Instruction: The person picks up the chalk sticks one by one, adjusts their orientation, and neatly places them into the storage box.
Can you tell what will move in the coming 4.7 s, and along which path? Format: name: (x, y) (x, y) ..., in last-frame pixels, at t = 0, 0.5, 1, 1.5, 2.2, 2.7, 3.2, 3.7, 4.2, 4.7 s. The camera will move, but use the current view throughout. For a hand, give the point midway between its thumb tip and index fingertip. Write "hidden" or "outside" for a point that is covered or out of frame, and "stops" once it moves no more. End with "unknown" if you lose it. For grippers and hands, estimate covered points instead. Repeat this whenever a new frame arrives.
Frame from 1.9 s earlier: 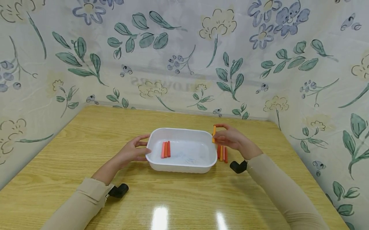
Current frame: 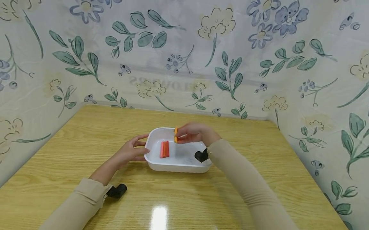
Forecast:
yellow chalk stick: (176, 135) (172, 142) (171, 147) stops
right hand: (166, 134) (163, 142) (161, 147) (163, 140) (173, 130) (184, 130) (198, 134) (212, 140) (218, 146) (217, 149)

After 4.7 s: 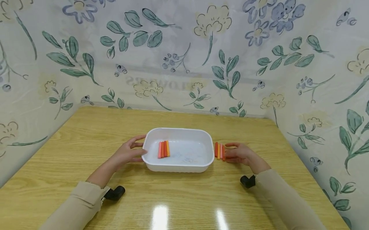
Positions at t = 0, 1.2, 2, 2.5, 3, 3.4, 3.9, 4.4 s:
orange chalk stick: (224, 153) (225, 147) (215, 134) (203, 128) (189, 128) (179, 130) (173, 141) (172, 147)
right hand: (215, 148) (215, 142) (206, 130) (194, 123) (179, 125) (169, 129) (164, 140) (163, 147)

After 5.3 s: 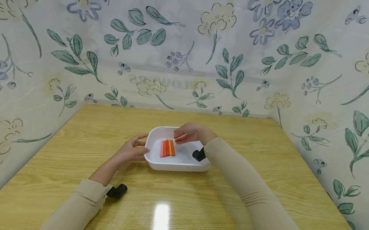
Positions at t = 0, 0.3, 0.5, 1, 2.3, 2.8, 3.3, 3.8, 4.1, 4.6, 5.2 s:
pink chalk stick: (224, 151) (224, 151) (224, 151) (224, 151) (224, 151) (224, 151) (224, 150) (226, 150) (225, 149) (224, 140) (214, 131)
right hand: (165, 133) (168, 128) (172, 126) (184, 124) (214, 136) (216, 143) (213, 148) (215, 147) (215, 143) (214, 135) (204, 126)

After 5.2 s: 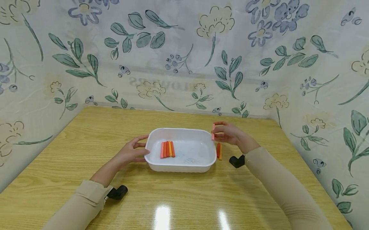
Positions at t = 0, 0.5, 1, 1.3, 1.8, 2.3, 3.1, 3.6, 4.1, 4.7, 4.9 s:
pink chalk stick: (213, 132) (199, 129) (187, 130) (182, 134) (179, 142) (177, 147) stops
right hand: (203, 127) (190, 125) (177, 128) (171, 132) (168, 141) (167, 146) (168, 137) (177, 128) (187, 125) (202, 128) (207, 131)

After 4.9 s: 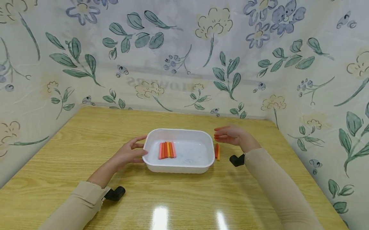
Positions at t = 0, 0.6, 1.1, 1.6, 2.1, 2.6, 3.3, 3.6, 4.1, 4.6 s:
yellow chalk stick: (219, 152) (219, 152) (219, 152) (218, 152) (219, 151) (218, 143) (212, 132) (205, 129) (192, 128) (182, 133)
right hand: (206, 131) (212, 142) (211, 148) (209, 150) (210, 146) (209, 139) (203, 127) (197, 125) (183, 125) (173, 131)

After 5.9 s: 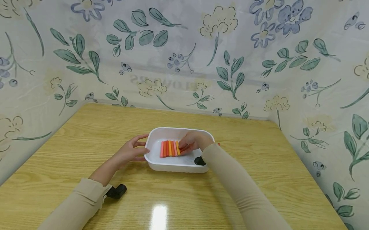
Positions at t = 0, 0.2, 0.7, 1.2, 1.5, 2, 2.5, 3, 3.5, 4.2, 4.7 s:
right hand: (169, 146) (169, 145) (171, 133) (179, 127) (188, 124) (201, 125) (209, 131) (210, 138) (209, 144) (208, 146) (210, 139)

